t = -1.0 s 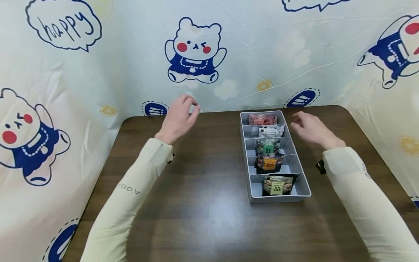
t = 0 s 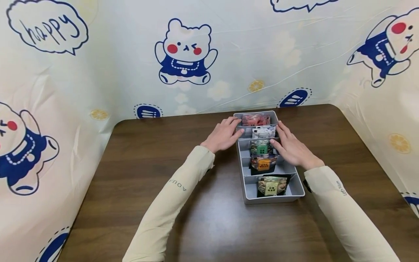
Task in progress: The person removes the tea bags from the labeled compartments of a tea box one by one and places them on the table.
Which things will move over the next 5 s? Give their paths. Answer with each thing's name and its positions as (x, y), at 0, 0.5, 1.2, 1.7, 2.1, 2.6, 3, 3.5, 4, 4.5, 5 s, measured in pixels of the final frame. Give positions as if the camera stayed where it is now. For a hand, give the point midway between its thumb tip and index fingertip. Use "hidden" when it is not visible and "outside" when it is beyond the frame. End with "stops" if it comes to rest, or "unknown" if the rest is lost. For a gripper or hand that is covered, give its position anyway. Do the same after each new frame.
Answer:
red and black tea bag: (253, 121) (253, 121) (256, 121) (258, 122) (258, 122) (258, 122) (254, 121) (247, 118) (245, 113) (230, 114) (216, 119)
left hand: (236, 125) (240, 122) (240, 118) (244, 124) (244, 125) (243, 125) (239, 122) (234, 116) (230, 110) (216, 109) (203, 112)

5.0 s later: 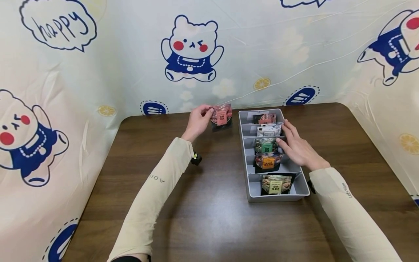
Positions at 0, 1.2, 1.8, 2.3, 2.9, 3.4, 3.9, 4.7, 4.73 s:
red and black tea bag: (221, 116) (226, 131) stops
left hand: (208, 110) (212, 123) (212, 125) (212, 125) (210, 126) (213, 124) (223, 112) (244, 113) (244, 114)

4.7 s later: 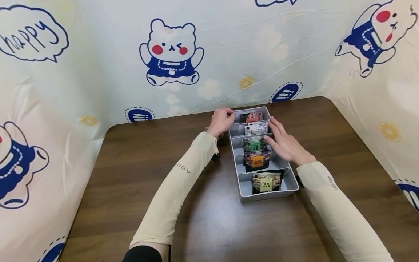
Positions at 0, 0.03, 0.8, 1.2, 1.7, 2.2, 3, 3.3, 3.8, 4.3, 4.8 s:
left hand: (229, 113) (230, 114) (233, 122) (236, 120) (239, 119) (239, 119) (242, 119) (242, 119) (240, 118) (236, 115) (234, 110)

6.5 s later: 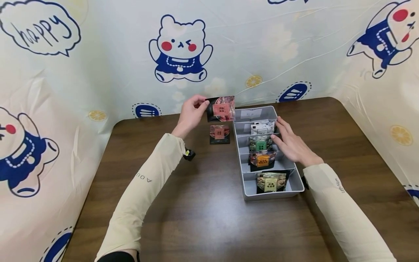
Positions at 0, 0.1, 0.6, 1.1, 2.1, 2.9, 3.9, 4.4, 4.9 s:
red and black tea bag: (221, 109) (217, 111) (201, 114) (191, 120) (191, 134) stops
left hand: (203, 101) (199, 102) (185, 105) (176, 112) (177, 126) (176, 128) (174, 128) (174, 128) (178, 126)

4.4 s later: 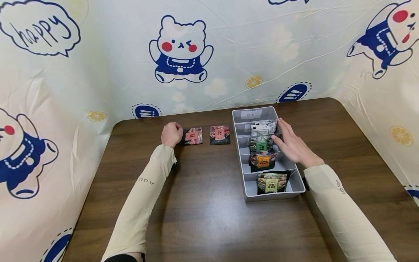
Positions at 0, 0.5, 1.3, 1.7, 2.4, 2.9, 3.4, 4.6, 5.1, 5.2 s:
left hand: (174, 129) (178, 127) (212, 117) (231, 120) (245, 126) (247, 126) (248, 128) stops

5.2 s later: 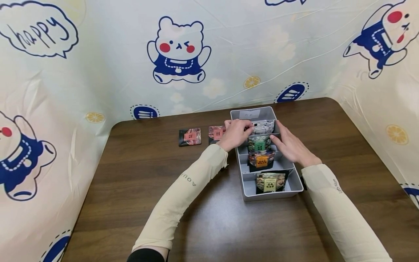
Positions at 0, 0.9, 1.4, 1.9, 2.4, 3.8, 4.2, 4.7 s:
white and black tea bag: (263, 127) (256, 126) (253, 122) (243, 118) (231, 121) (188, 128) (176, 131) (168, 135)
left hand: (249, 129) (243, 121) (240, 115) (228, 111) (216, 112) (174, 119) (161, 121) (152, 126)

